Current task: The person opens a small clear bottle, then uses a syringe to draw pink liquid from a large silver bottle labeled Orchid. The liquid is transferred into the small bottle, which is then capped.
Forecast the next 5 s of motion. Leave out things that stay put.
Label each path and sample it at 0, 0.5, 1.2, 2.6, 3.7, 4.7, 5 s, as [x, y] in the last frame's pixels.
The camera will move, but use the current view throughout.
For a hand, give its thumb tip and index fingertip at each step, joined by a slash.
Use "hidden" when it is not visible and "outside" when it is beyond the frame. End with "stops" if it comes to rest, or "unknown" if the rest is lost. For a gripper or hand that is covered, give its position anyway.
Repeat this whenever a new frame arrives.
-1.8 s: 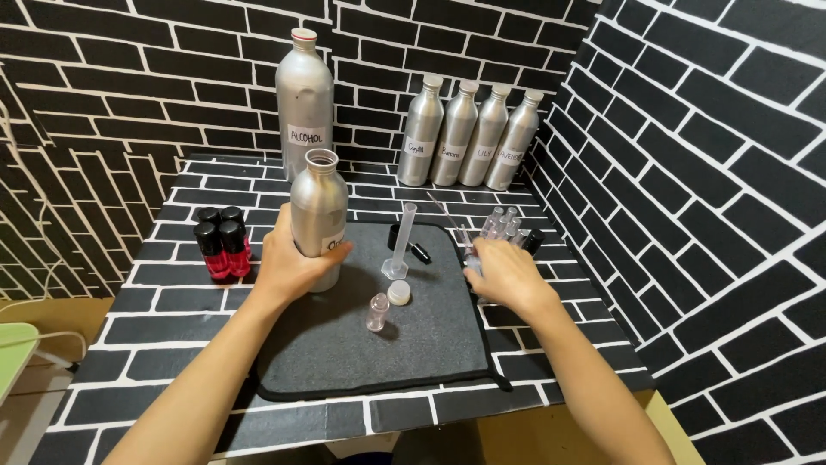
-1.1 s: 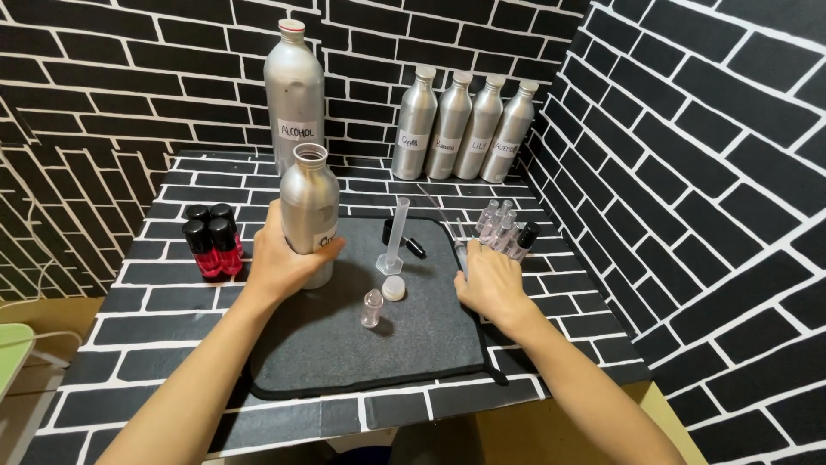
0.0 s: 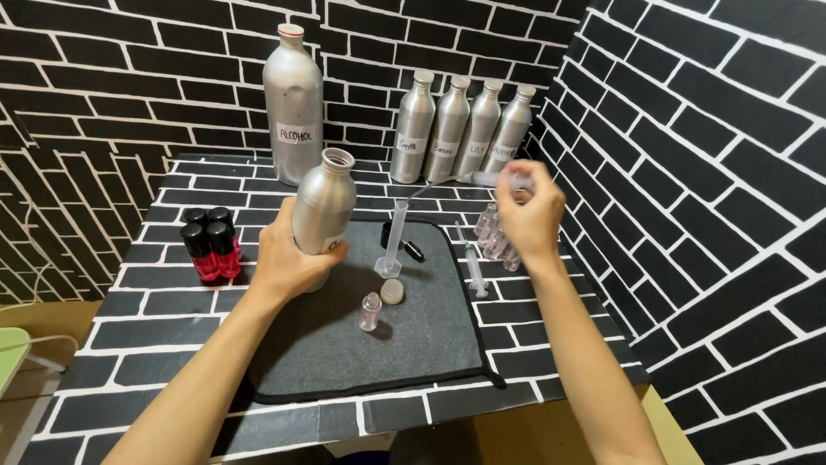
open silver bottle labeled Orchid: [321, 213] [320, 212] [323, 215] [344, 226] [351, 230] stops
large syringe with flexible tube: [503, 181] [545, 152] [550, 147] [429, 163] [427, 166] [432, 157] [435, 162]
left hand: [352, 247]/[315, 209] [333, 253]/[302, 208] [333, 258]/[302, 212] [353, 267]/[324, 215] [360, 273]/[334, 219] [353, 267]/[322, 213] [357, 271]/[326, 216]
right hand: [500, 178]/[506, 168] [557, 150]/[568, 142] [565, 143]/[577, 135] [461, 140]/[437, 126] [455, 125]/[433, 126] [479, 115]/[440, 127] [484, 120]/[443, 118]

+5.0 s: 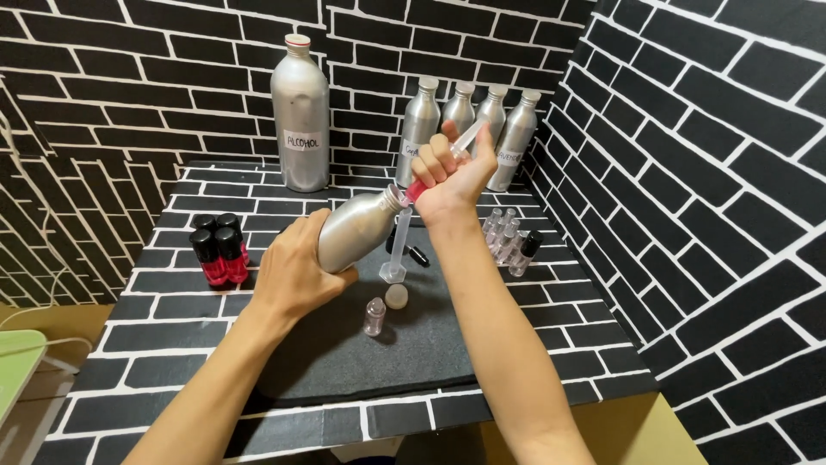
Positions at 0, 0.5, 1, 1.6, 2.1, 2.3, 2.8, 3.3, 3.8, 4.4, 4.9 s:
open silver bottle labeled Orchid: [355, 231] [355, 231] [354, 231] [354, 231] [348, 228] [344, 225] [328, 217] [328, 217] [319, 215] [315, 206] [306, 199]
large syringe with flexible tube: [439, 165] [438, 171] [438, 171] [440, 171] [459, 160] [462, 156] [487, 155] [517, 155] [533, 154] [551, 160] [551, 171]
left hand: [361, 273]/[331, 219] [358, 274]/[330, 217] [359, 275]/[331, 218] [358, 273]/[331, 217] [357, 267]/[326, 214] [358, 265]/[325, 212] [344, 252]/[315, 204] [349, 252]/[316, 206] [341, 251]/[310, 208] [348, 235]/[311, 200] [344, 226]/[292, 187]
right hand: [487, 123]/[446, 121] [490, 126]/[442, 134] [496, 123]/[450, 162] [503, 123]/[457, 165] [536, 132]/[478, 149] [536, 139]/[480, 142] [551, 151]/[507, 147] [573, 160]/[542, 149] [588, 162]/[557, 149] [604, 162]/[575, 155] [601, 167]/[575, 164]

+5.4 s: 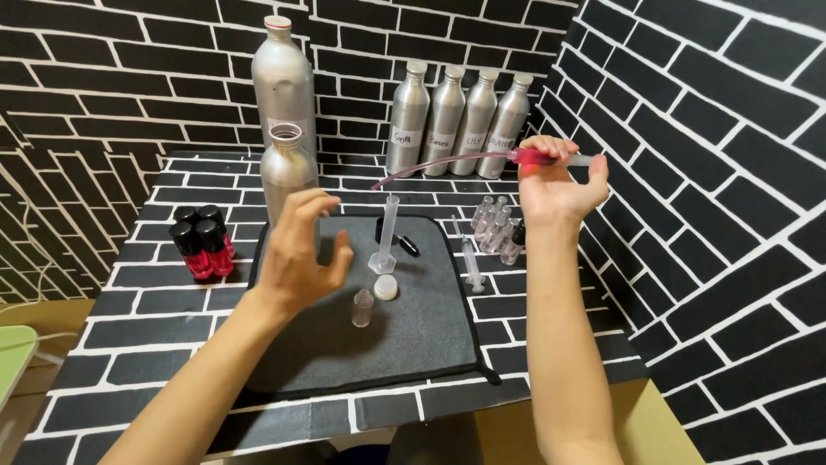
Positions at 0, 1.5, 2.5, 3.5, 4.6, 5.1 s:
large syringe with flexible tube: [549, 158] [539, 160] [468, 149] stops
clear plastic graduated cylinder: [387, 234] [352, 237] [348, 242] [345, 239] stops
left hand: [341, 232]/[339, 197] [355, 249]/[351, 233] [346, 251]/[352, 232] [339, 245]/[358, 233] stops
right hand: [602, 155]/[576, 151] [595, 150]/[567, 153] [540, 132]/[497, 152] [536, 124]/[497, 150] [527, 129]/[491, 123] [531, 131]/[498, 121]

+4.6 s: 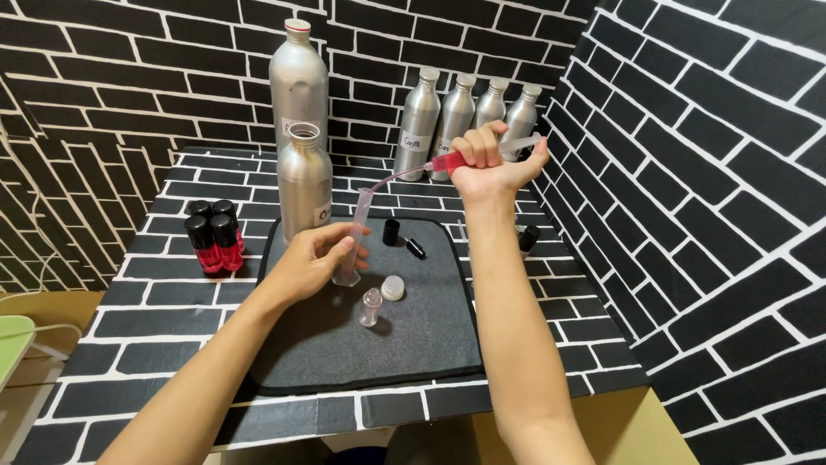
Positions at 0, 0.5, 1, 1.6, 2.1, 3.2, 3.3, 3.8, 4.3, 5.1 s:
right hand: [540, 137]/[506, 130] [543, 139]/[512, 128] [546, 138]/[517, 127] [542, 138]/[516, 126] [538, 135]/[513, 124] [528, 124]/[503, 113] [528, 124]/[506, 113] [532, 127]/[513, 113] [530, 127]/[515, 112] [525, 128]/[511, 113]

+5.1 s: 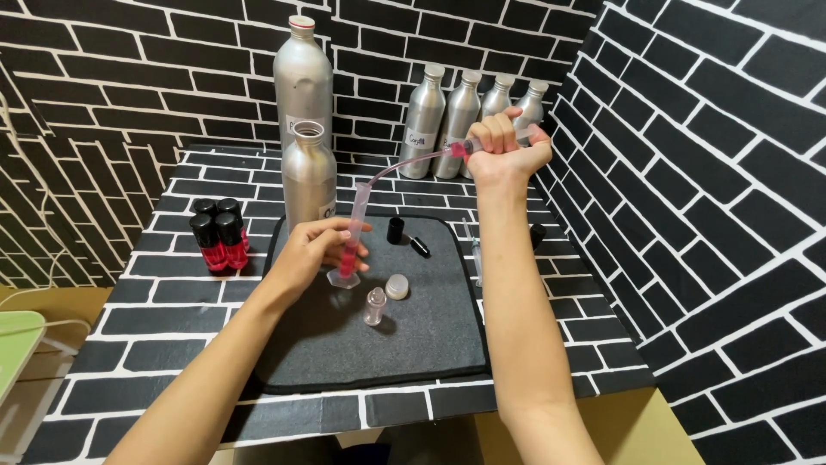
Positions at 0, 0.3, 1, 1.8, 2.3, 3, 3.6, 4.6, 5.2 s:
right hand: [532, 125]/[517, 109] [531, 126]/[517, 111] [534, 125]/[522, 108] [540, 127]/[531, 108] [539, 128]/[531, 107] [538, 129]/[530, 107] [536, 130]/[530, 107] stops

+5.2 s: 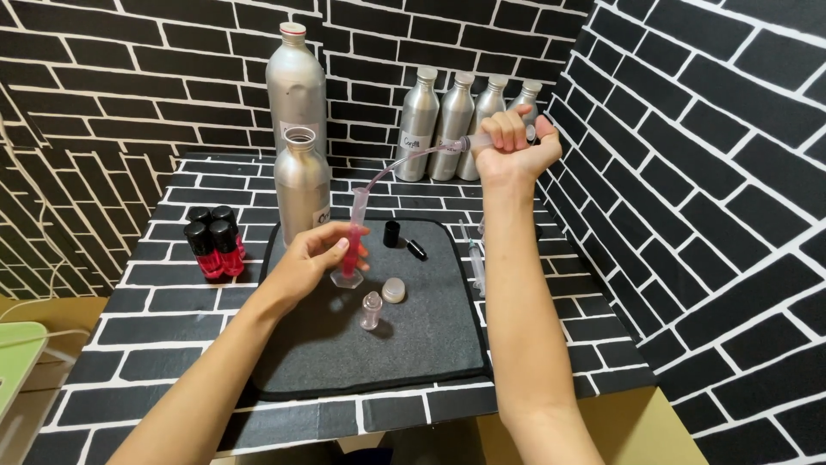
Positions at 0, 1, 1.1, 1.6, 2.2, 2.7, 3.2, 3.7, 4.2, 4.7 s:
open silver bottle labeled Orchid: [303, 192] [303, 192] [303, 192] [303, 192] [303, 192] [306, 195] [318, 196] [331, 204] stops
large syringe with flexible tube: [496, 138] [519, 135] [521, 133] [529, 134] [544, 132] [542, 69] [484, 109] [462, 128] [451, 110] [451, 166]
left hand: [349, 239]/[366, 227] [353, 249]/[368, 235] [353, 249]/[368, 236] [355, 252]/[364, 229] [327, 215]/[264, 147] [334, 223]/[284, 169] [337, 227]/[295, 165] [341, 236]/[305, 175] stops
right hand: [537, 121]/[527, 102] [559, 115]/[553, 104] [561, 113]/[555, 103] [573, 109]/[565, 101] [598, 113]/[583, 107] [607, 55]/[596, 49] [525, 87]/[526, 83] [492, 104]/[492, 85] [474, 90]/[473, 79] [450, 175]/[448, 153]

